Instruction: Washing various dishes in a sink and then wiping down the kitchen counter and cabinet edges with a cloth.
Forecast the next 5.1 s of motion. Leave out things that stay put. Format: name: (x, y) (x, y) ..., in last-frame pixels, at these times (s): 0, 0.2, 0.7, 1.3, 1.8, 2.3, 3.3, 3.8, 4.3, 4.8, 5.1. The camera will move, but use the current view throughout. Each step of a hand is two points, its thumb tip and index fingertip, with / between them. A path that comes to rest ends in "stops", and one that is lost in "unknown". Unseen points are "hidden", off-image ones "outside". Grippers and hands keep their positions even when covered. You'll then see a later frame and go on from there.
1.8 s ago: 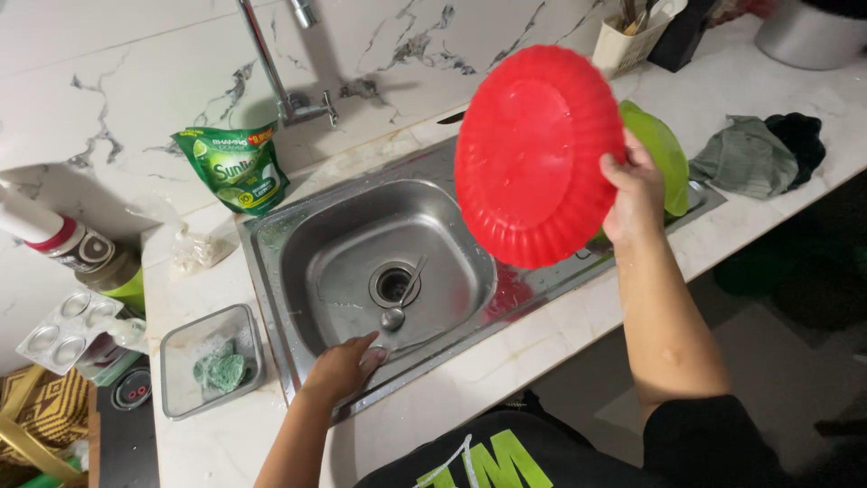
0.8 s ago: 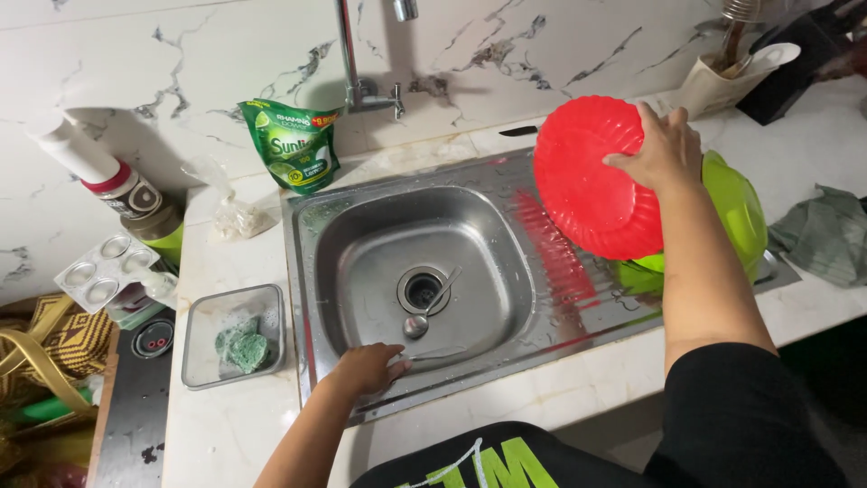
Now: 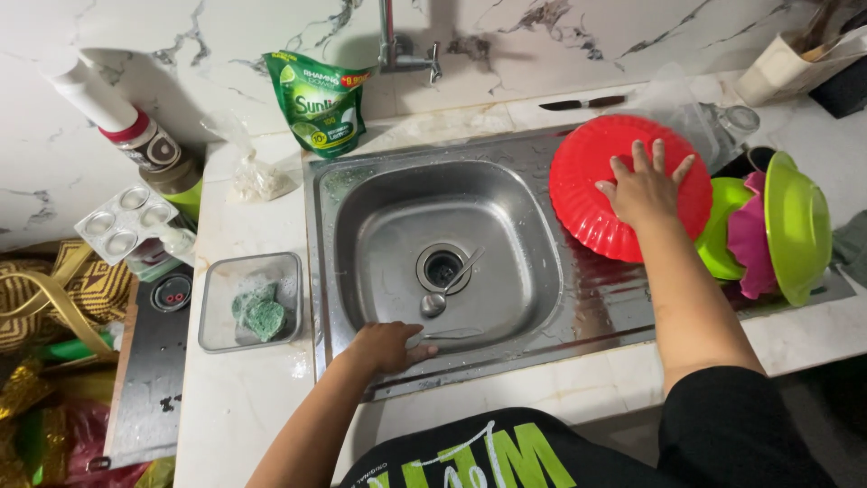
red fluted plastic bowl: (629, 187) (615, 181) (608, 189) stops
metal spoon: (450, 283) (450, 283) (450, 283) (412, 243) (403, 257) (394, 249) (381, 277) (385, 276) (386, 274) (393, 286) (392, 291)
green sponge: (260, 314) (260, 314) (260, 314) (260, 314) (260, 314) (274, 266) (390, 232) (405, 229) (425, 227) (410, 235) (401, 244)
left hand: (437, 350)/(419, 328) (438, 349)/(422, 329) (437, 349)/(419, 337) (399, 316)/(391, 293) (397, 316)/(400, 308) (389, 300)/(391, 296) (382, 305)/(384, 317) (381, 300)/(388, 313) (370, 295)/(386, 308) (385, 308)/(380, 313) (387, 311)/(383, 316)
right hand: (599, 185)/(615, 158) (601, 186)/(614, 158) (471, 270)/(461, 255) (414, 267)/(418, 266) (282, 302)/(280, 298) (280, 279)/(258, 256) (381, 225)/(390, 212) (400, 219)/(408, 216) (419, 204)/(408, 217) (392, 219)/(402, 231) (377, 249)/(397, 239)

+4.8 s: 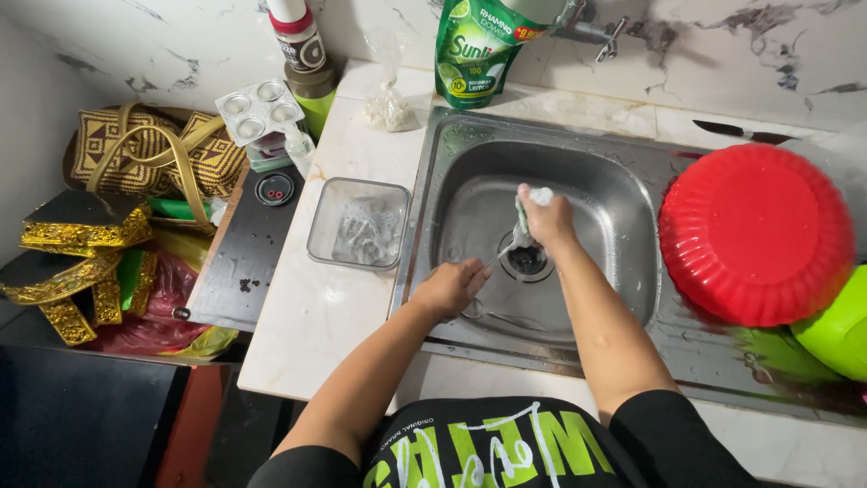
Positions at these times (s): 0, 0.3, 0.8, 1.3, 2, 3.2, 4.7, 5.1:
metal spoon: (501, 255) (500, 258) (503, 266) (508, 262) (543, 207) (475, 220) (548, 194) (560, 193)
green sponge: (528, 211) (525, 218) (525, 224) (541, 218) (540, 218) (520, 261) (535, 306) (535, 306)
left hand: (487, 272)/(478, 276) (491, 276)/(481, 279) (493, 288)/(477, 288) (494, 285)/(479, 283) (524, 265)/(524, 276) (478, 202)/(508, 198) (551, 188)/(560, 187) (565, 180)/(570, 187)
right hand: (518, 190)/(521, 205) (501, 213)/(522, 211) (505, 218)/(521, 222) (535, 196)/(539, 210) (547, 189)/(536, 202) (533, 223)/(503, 227) (582, 138)/(578, 130) (601, 161)/(573, 158)

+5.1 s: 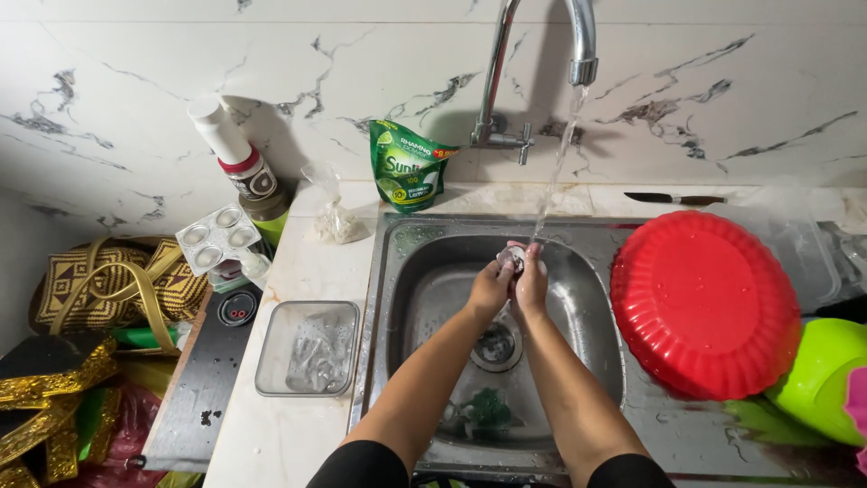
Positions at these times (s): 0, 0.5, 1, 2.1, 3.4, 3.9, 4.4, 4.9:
metal spoon: (509, 275) (509, 274) (515, 273) (516, 258) (495, 261) (481, 306) (482, 315) (512, 372)
chrome faucet handle: (524, 142) (524, 142) (524, 142) (524, 142) (524, 142) (530, 150) (527, 165) (527, 165)
left hand: (511, 263)/(518, 268) (516, 249)/(517, 249) (523, 248)/(528, 246) (527, 247)/(533, 248) (488, 239)/(496, 235) (489, 294)/(497, 284) (491, 301)/(488, 293) (530, 353)/(532, 337)
right hand: (538, 244)/(512, 244) (528, 244)/(515, 251) (530, 244)/(518, 241) (544, 217)/(534, 216) (514, 272)/(506, 292) (534, 153)/(537, 143) (545, 206)/(551, 215) (545, 362)/(548, 355)

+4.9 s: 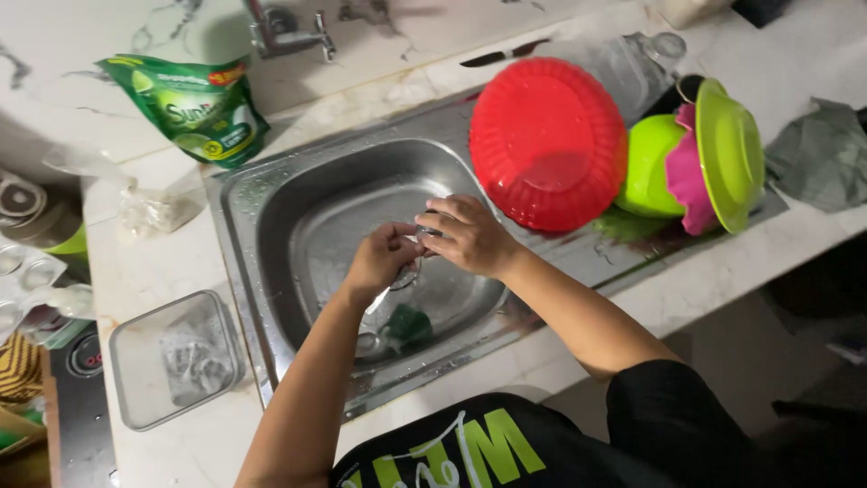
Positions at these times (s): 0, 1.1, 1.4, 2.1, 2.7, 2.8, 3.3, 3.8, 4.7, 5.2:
metal spoon: (401, 268) (604, 245) stops
metal spoon: (377, 343) (377, 343) (361, 353) (368, 304) (360, 305) (366, 307) (366, 293) (368, 292) (357, 290) (364, 270)
green sponge: (408, 327) (408, 327) (393, 344) (372, 296) (340, 282) (350, 273) (366, 251) (385, 255) (304, 267) (202, 377)
left hand: (418, 245)/(416, 231) (360, 338)/(357, 325) (361, 341)/(357, 328) (367, 322)/(360, 311) (373, 328)/(370, 321) (372, 328)/(366, 330) (367, 320)/(372, 324) (367, 316)/(375, 324) (366, 318)/(361, 316) (362, 321)/(363, 306)
right hand: (428, 245)/(426, 237) (451, 305)/(438, 283) (409, 358)/(367, 333) (352, 287)/(349, 272) (320, 294)/(325, 259) (332, 275)/(345, 261) (347, 245)/(370, 243) (366, 229)/(368, 247) (276, 262)/(297, 247) (226, 369)/(209, 370)

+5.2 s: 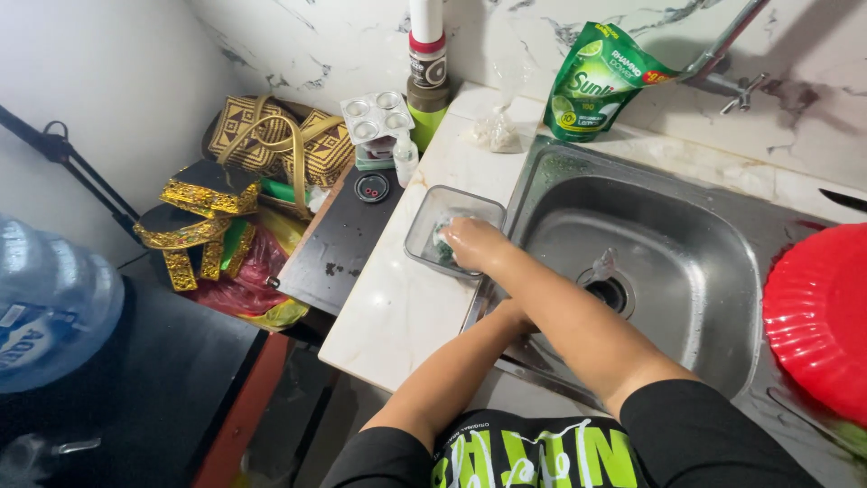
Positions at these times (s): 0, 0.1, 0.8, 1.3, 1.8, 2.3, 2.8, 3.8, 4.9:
metal spoon: (596, 271) (594, 268) (589, 270) (591, 272) (579, 219) (631, 231) (582, 227) (608, 240) (662, 224)
green sponge: (444, 240) (446, 233) (626, 229) (621, 243) (592, 254) (631, 262) (602, 293) (593, 346) (593, 346)
left hand: (563, 304)/(571, 295) (565, 303)/(571, 296) (573, 289)/(562, 288) (576, 290)/(569, 289) (574, 285)/(568, 285) (605, 292)/(594, 296) (589, 213)/(611, 224) (617, 233)/(626, 244) (669, 223)/(670, 220)
right hand: (459, 249)/(448, 240) (459, 241)/(448, 226) (614, 210)/(616, 219) (648, 215)/(622, 227) (575, 250)/(577, 246) (624, 252)/(622, 254) (580, 291)/(587, 290) (619, 267)/(621, 260) (740, 176)/(697, 172)

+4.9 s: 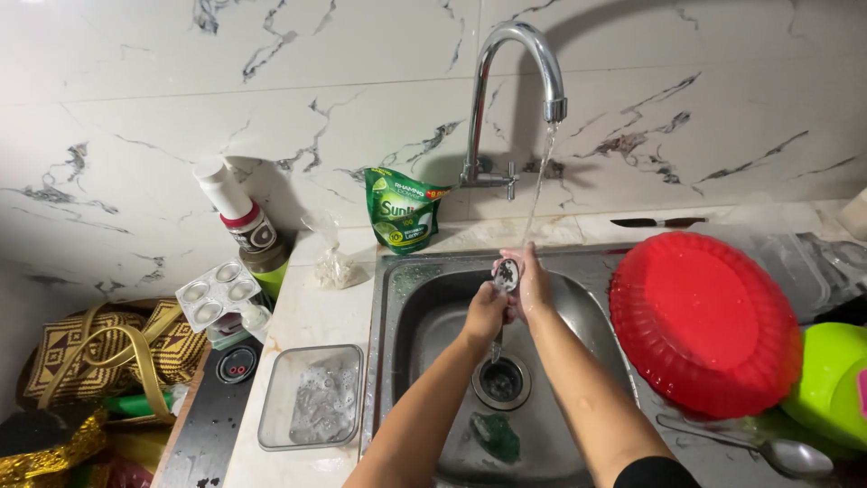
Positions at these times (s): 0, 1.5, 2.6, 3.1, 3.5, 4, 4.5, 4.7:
metal spoon: (503, 298) (522, 249) (492, 335) (490, 331) (576, 393) (731, 442) (755, 464) (755, 464)
green sponge: (496, 435) (496, 435) (496, 435) (496, 435) (496, 435) (496, 435) (499, 442) (490, 414)
clear square plastic container: (312, 396) (312, 396) (312, 396) (312, 396) (312, 396) (312, 396) (338, 389) (351, 387)
left hand: (508, 295)/(507, 293) (523, 253)/(533, 253) (494, 331)/(498, 328) (491, 342)/(494, 343) (553, 412)/(557, 409) (446, 423)/(447, 410) (300, 409)/(286, 404) (317, 394)/(309, 387)
right hand: (530, 245)/(503, 251) (518, 230)/(518, 235) (511, 177)/(528, 178) (507, 340)/(486, 322) (596, 409)/(588, 395) (761, 442)/(763, 437) (486, 439)/(485, 415) (490, 422)/(479, 397)

